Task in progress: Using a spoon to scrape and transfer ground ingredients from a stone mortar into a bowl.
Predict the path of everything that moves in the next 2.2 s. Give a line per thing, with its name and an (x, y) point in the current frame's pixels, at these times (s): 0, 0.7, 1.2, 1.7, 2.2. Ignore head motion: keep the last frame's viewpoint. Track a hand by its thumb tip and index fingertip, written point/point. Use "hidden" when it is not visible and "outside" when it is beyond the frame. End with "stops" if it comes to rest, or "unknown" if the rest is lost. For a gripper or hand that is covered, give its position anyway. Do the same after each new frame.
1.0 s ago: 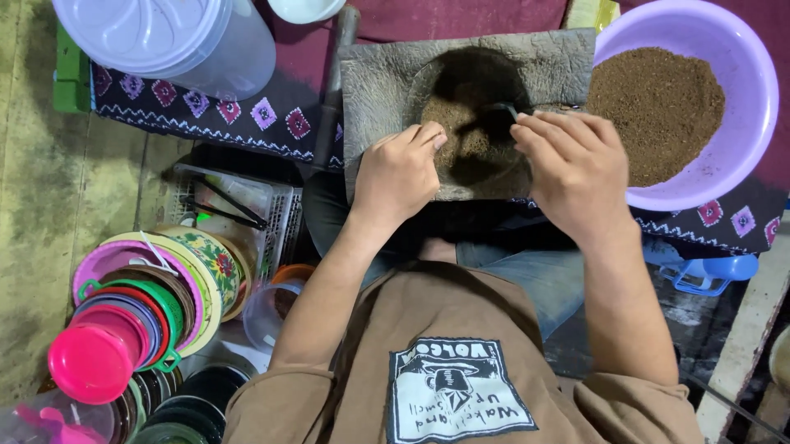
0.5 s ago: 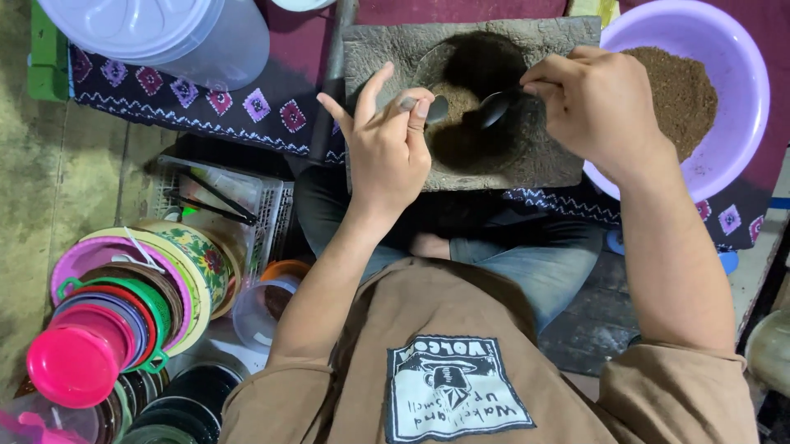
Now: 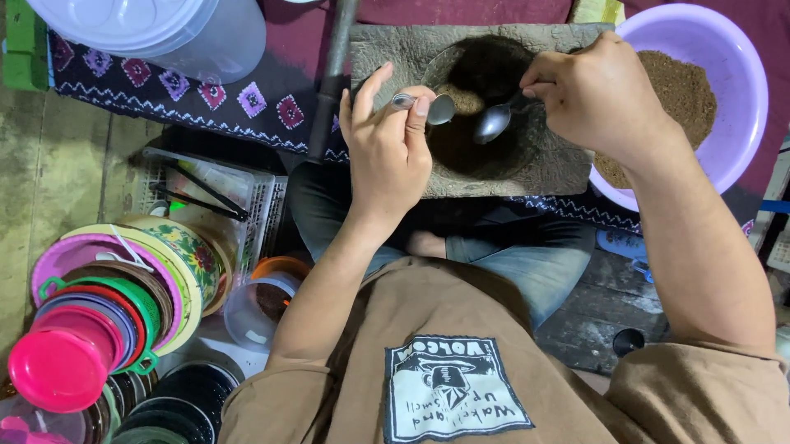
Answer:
metal spoon: (511, 109) (498, 126) (500, 139) (493, 144) (482, 151)
right hand: (564, 82)/(532, 87) (522, 113)/(515, 113) (519, 125)/(509, 127) (540, 130)/(542, 141) (520, 145)/(527, 146)

